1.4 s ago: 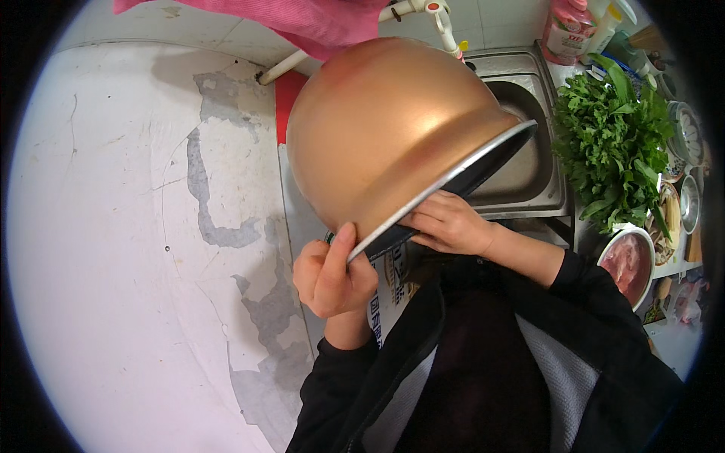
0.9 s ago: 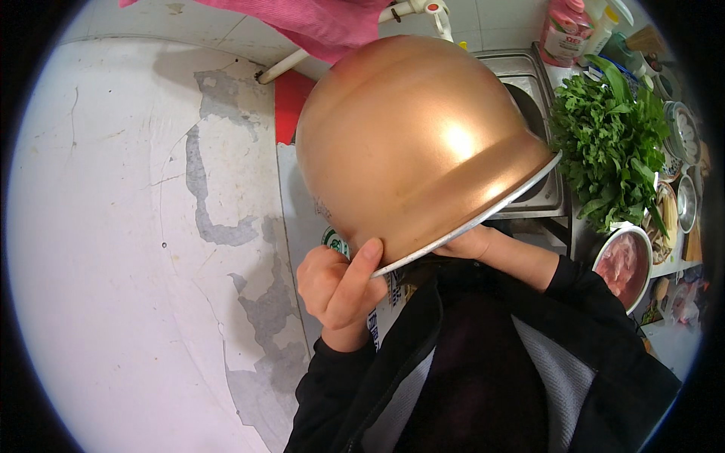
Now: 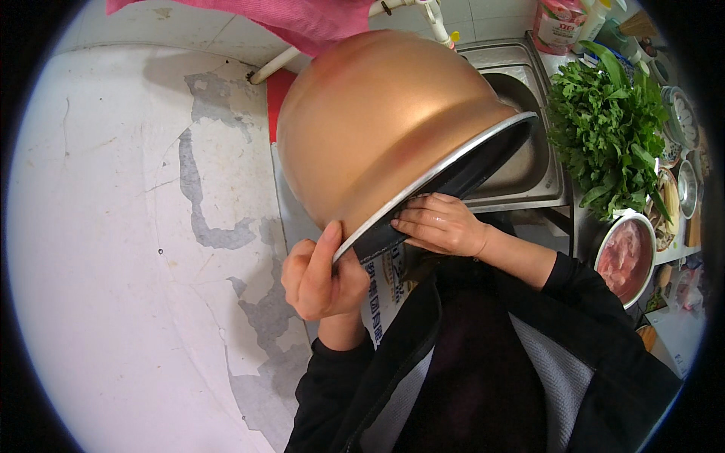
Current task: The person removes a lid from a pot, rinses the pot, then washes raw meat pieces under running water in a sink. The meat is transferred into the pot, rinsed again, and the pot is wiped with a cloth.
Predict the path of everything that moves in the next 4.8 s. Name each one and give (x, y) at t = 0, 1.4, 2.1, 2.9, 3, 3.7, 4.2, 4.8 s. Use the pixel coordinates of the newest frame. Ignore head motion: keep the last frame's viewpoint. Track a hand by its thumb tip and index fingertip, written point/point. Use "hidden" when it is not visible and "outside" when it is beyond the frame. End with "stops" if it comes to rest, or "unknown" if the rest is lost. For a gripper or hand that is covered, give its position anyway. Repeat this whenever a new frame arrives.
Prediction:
copper-colored pot with black interior: (399, 142) (403, 152) (394, 166) (389, 172) (390, 172) (382, 173) (383, 187) (412, 179)
left hand: (335, 227)/(320, 221) (349, 231)/(353, 202) (344, 208)/(341, 176) (334, 193)/(322, 161) (337, 194)/(327, 161) (335, 202)/(326, 174) (332, 201)/(325, 166) (364, 197)/(355, 161)
right hand: (412, 238)/(399, 222) (420, 237)/(413, 214) (419, 247)/(417, 223) (404, 258)/(394, 227) (393, 261)/(380, 228) (425, 235)/(410, 211) (433, 147)/(401, 145) (380, 134)/(374, 133)

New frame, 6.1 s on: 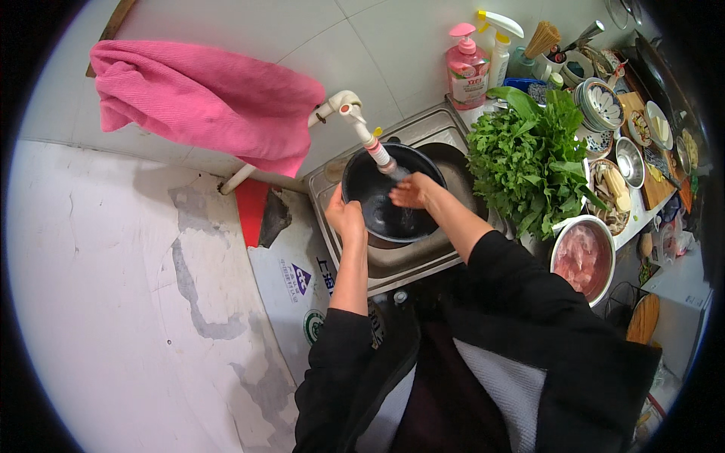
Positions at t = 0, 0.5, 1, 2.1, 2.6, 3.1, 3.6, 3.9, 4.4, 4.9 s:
copper-colored pot with black interior: (393, 195) (403, 199) (406, 203) (347, 226) (328, 239) (342, 252) (365, 270) (388, 283) (484, 350) (581, 374)
left hand: (357, 204)/(347, 179) (367, 206)/(359, 179) (365, 210)/(358, 185) (373, 207)/(369, 189) (313, 230)/(310, 207) (300, 265)/(289, 237) (319, 278)/(314, 249) (341, 295)/(337, 265) (431, 360)/(413, 331) (555, 361)/(551, 351)
right hand: (403, 173)/(398, 181) (375, 236)/(372, 238) (360, 197)/(353, 201) (369, 254)/(374, 234) (369, 256)/(361, 237) (365, 137)/(367, 119) (427, 220)/(431, 217) (423, 267)/(429, 269) (528, 351)/(532, 341) (606, 389)/(609, 382)

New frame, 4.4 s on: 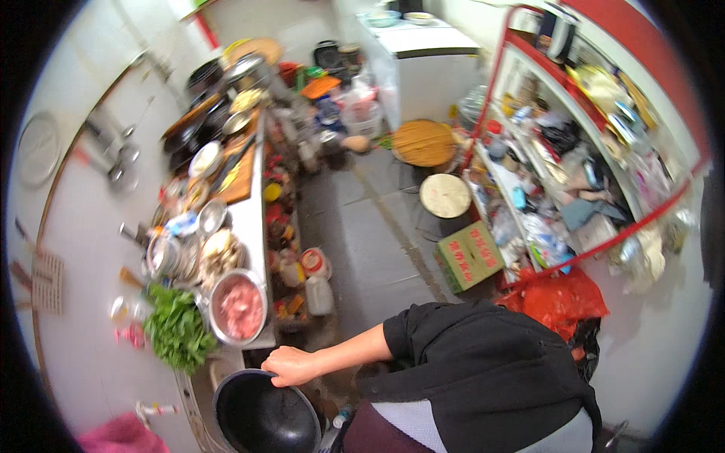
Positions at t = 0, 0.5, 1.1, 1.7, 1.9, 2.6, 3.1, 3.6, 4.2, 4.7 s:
copper-colored pot with black interior: (267, 414) (341, 305) (314, 388) outside outside outside outside outside stops
steel bowl of raw meat: (239, 307) (239, 307) (239, 307) (253, 324) (242, 369) (222, 399) (231, 386) (230, 381) (227, 386) (225, 387)
left hand: (257, 452)/(239, 451) (316, 342)/(319, 339) (320, 425)/(322, 426) outside outside outside outside outside stops
right hand: (278, 379)/(276, 372) (364, 261)/(361, 255) (291, 284)/(298, 293) (287, 289)/(288, 288) (267, 326)/(269, 324) (225, 373)/(229, 371) (231, 364)/(235, 361) (229, 357)/(229, 355) (219, 365)/(220, 362) (213, 370)/(214, 362)

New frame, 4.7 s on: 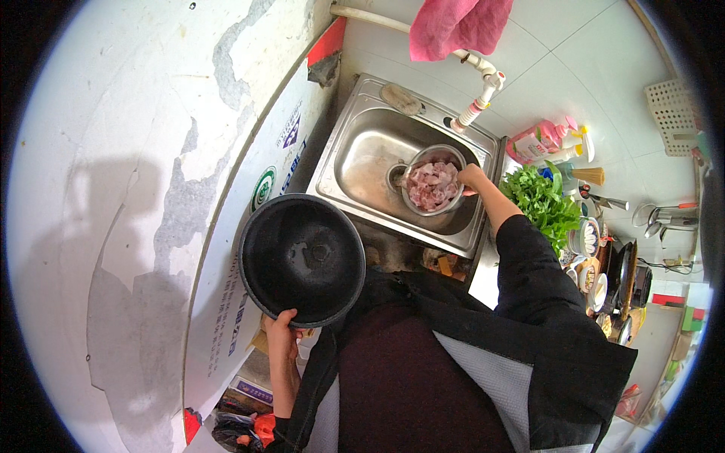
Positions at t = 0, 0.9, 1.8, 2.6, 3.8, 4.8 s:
copper-colored pot with black interior: (301, 259) (303, 258) (304, 259) (303, 261) (306, 250) (322, 227)
steel bowl of raw meat: (434, 180) (438, 180) (441, 179) (439, 183) (411, 163) (412, 163)
left hand: (291, 308)/(292, 306) (294, 307)/(293, 303) (296, 309)/(293, 305) (294, 310)/(295, 309) (295, 300)/(289, 294) (302, 274)/(296, 270)
right hand: (456, 176)/(462, 183) (458, 172)/(464, 179) (458, 162)/(463, 157) (451, 163)/(456, 157) (463, 143)/(468, 144) (444, 163)/(446, 168)

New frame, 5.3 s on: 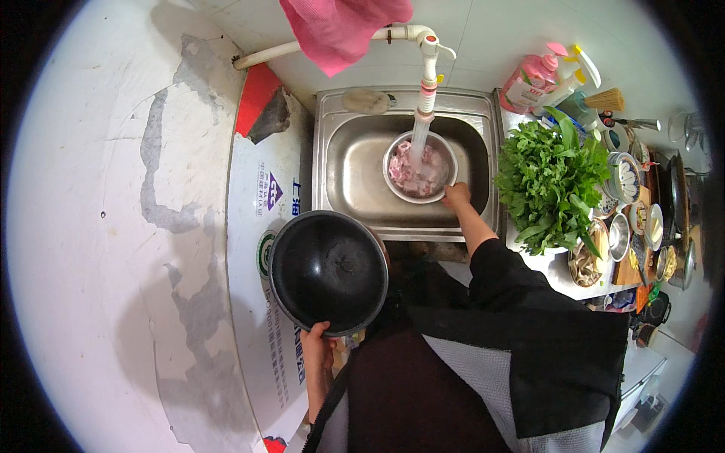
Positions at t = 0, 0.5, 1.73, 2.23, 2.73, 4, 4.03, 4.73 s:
copper-colored pot with black interior: (328, 272) (328, 274) (327, 281) (328, 280) (326, 286) (326, 292) stops
steel bowl of raw meat: (420, 166) (420, 167) (415, 165) (412, 161) (415, 159) (424, 165) (424, 167) (405, 181)
left hand: (326, 323)/(323, 318) (328, 324)/(321, 316) (322, 332)/(316, 327) (324, 330)/(320, 325) (324, 336)/(321, 330) (327, 340)/(328, 338) stops
right hand: (448, 185)/(455, 183) (440, 187)/(446, 190) (440, 183)/(439, 186) (436, 182)/(434, 184) (434, 181)/(433, 184) (453, 168)/(454, 172) (452, 169)/(453, 173) (440, 176)/(441, 178)

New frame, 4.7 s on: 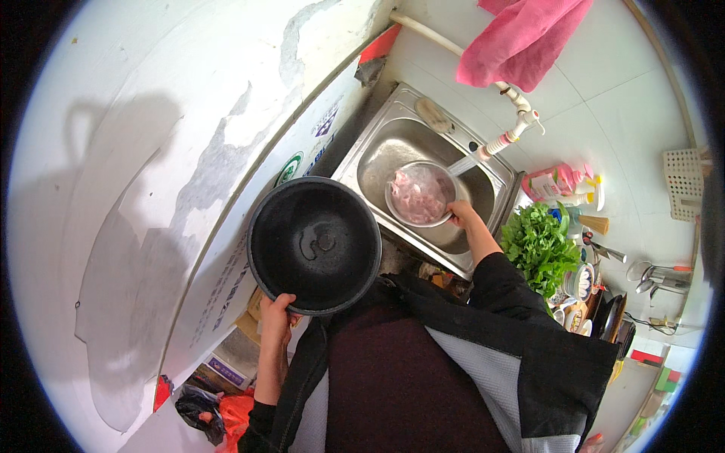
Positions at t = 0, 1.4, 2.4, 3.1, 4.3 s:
steel bowl of raw meat: (421, 194) (393, 183) (392, 195) (396, 184) (441, 196)
right hand: (446, 207)/(446, 209) (419, 169)/(414, 155) (401, 193)/(403, 168) (426, 185)/(429, 177) (412, 177)/(413, 172)

